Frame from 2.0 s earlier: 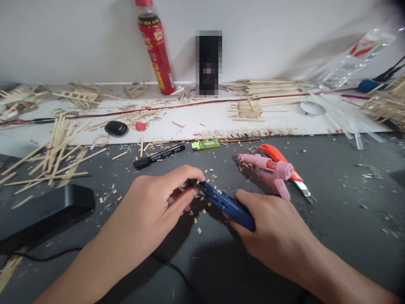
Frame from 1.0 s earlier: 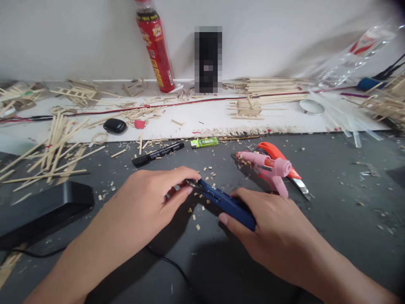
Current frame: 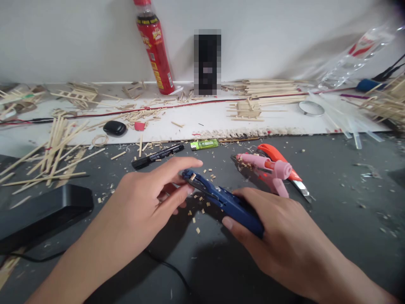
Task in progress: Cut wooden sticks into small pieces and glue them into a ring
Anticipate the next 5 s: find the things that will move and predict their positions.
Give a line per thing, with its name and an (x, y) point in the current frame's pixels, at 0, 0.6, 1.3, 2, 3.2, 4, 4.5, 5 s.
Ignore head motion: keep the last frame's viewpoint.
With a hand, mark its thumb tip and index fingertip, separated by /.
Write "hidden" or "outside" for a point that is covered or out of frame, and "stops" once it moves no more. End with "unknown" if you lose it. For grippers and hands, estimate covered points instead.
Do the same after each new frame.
blue cutting pliers: (227, 201) (226, 203) (223, 202) (231, 192) (227, 201) stops
left hand: (191, 186)/(202, 168) (198, 187)/(203, 181) (198, 189)/(199, 187) (195, 186)/(199, 157) (196, 179)/(184, 189) (195, 185)/(200, 186) (199, 189)/(203, 188) (194, 188)/(197, 182)
right hand: (232, 216)/(238, 218) (228, 216)/(241, 224) (224, 211)/(239, 220) (236, 206)/(242, 229) (235, 221)/(240, 228) (232, 218)/(241, 226) (233, 215)/(242, 222) (230, 212)/(244, 224)

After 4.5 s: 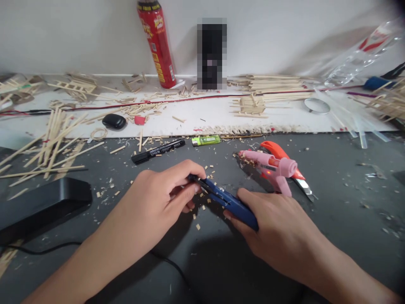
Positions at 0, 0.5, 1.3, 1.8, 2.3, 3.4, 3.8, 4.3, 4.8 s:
blue cutting pliers: (229, 201) (230, 199) (229, 201) (227, 203) (229, 206) (225, 206) (221, 204) (234, 211) (336, 83)
short wooden stick: hidden hidden (196, 174) (195, 179) (195, 183) hidden hidden hidden hidden
left hand: (201, 184)/(205, 184) (196, 183)/(198, 178) (198, 181)/(206, 165) (201, 184)/(206, 182) (196, 189)/(206, 174) (196, 187)/(202, 186) (193, 187)/(198, 187) (166, 155)/(167, 155) (148, 107)/(141, 102)
right hand: (234, 212)/(243, 219) (231, 209)/(245, 221) (229, 219)/(244, 230) (237, 213)/(244, 223) (230, 220)/(241, 230) (234, 218)/(243, 225) (226, 213)/(240, 223) (256, 236)/(265, 232) (329, 95)/(336, 110)

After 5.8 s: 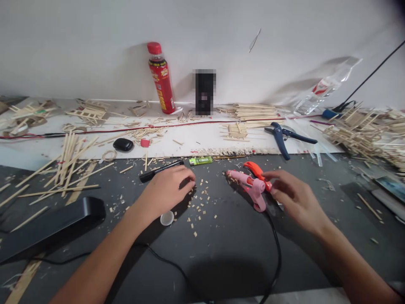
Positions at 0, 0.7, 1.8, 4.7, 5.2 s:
white bottle cap: (167, 218) (169, 218) (192, 189) (201, 199) (196, 192)
pink hot glue gun: (249, 184) (249, 185) hidden (243, 205) (248, 185)
left hand: (192, 181)/(193, 185) (171, 224)/(175, 216) (199, 196)/(196, 184) (206, 206)/(202, 194) (202, 198)/(197, 189)
right hand: (270, 185)/(262, 179) (246, 195)/(248, 194) unknown

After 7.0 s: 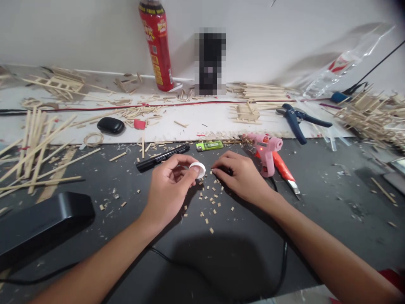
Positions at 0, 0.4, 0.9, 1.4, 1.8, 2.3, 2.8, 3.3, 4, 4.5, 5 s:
white bottle cap: (197, 170) (201, 175) (208, 186) (210, 188) (212, 188) (214, 191) stops
small wooden piece: hidden (228, 177) (233, 172) (228, 180) (228, 183) (224, 185) (223, 185) (222, 185) (223, 190) stops
left hand: (201, 166)/(198, 167) (203, 176)/(198, 174) (208, 185)/(205, 179) (214, 186)/(206, 184) (217, 188)/(205, 188) (221, 196)/(209, 193) (219, 190)/(209, 191) (217, 190)/(214, 185) (216, 194)/(216, 190) (215, 194)/(215, 193) (214, 190)/(214, 189)
right hand: (215, 169)/(212, 173) (227, 179)/(230, 178) (230, 178)/(237, 171) (227, 184)/(233, 179) (227, 187)/(232, 184) (223, 189)/(227, 186) (224, 189)/(226, 186) (226, 187)/(226, 183) (224, 193)/(224, 189) stops

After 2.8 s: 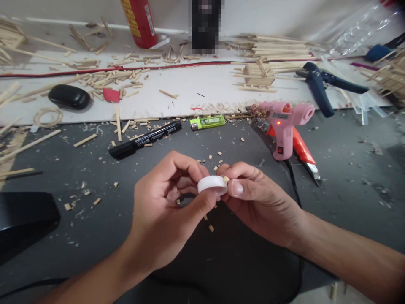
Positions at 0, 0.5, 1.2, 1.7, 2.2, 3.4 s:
white bottle cap: (212, 186) (210, 185) (210, 189) (210, 190) (210, 186) (201, 179)
pink hot glue gun: (284, 117) (284, 117) (284, 117) (284, 117) (284, 117) (301, 101)
left hand: (220, 184)/(204, 187) (217, 185)/(212, 178) (215, 188)/(215, 186) (215, 189)/(214, 189) (212, 183)/(212, 183) (212, 172)/(205, 166)
right hand: (228, 185)/(230, 179) (233, 182)/(231, 175) (227, 190)/(228, 186) (224, 191)/(224, 189) (223, 190)/(227, 186) (280, 118)/(288, 134)

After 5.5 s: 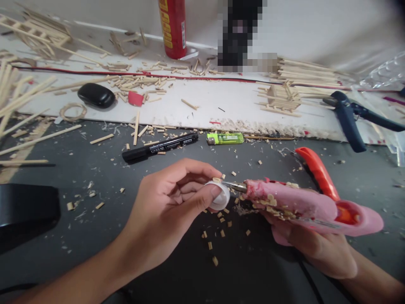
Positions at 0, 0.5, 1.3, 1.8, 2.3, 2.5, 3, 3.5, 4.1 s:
white bottle cap: (218, 195) (217, 194) (206, 179) (202, 177) (202, 179) (200, 178) (209, 194) (210, 197) (216, 208)
pink hot glue gun: (304, 207) (312, 191) (329, 157) stops
small wooden piece: (217, 180) (216, 178) (203, 165) (200, 163) (199, 165) (197, 162) (209, 177) (211, 182) (219, 192)
small wooden piece: hidden hidden hidden hidden hidden (259, 203) (302, 222) (300, 235) (269, 217)
left hand: (220, 188)/(222, 182) (221, 186)/(222, 179) (209, 173)/(203, 167) (208, 169)/(199, 165) (207, 170)/(199, 164) (204, 168)/(195, 164) (212, 184)/(205, 175) (214, 188)/(209, 179) (216, 196)/(215, 191)

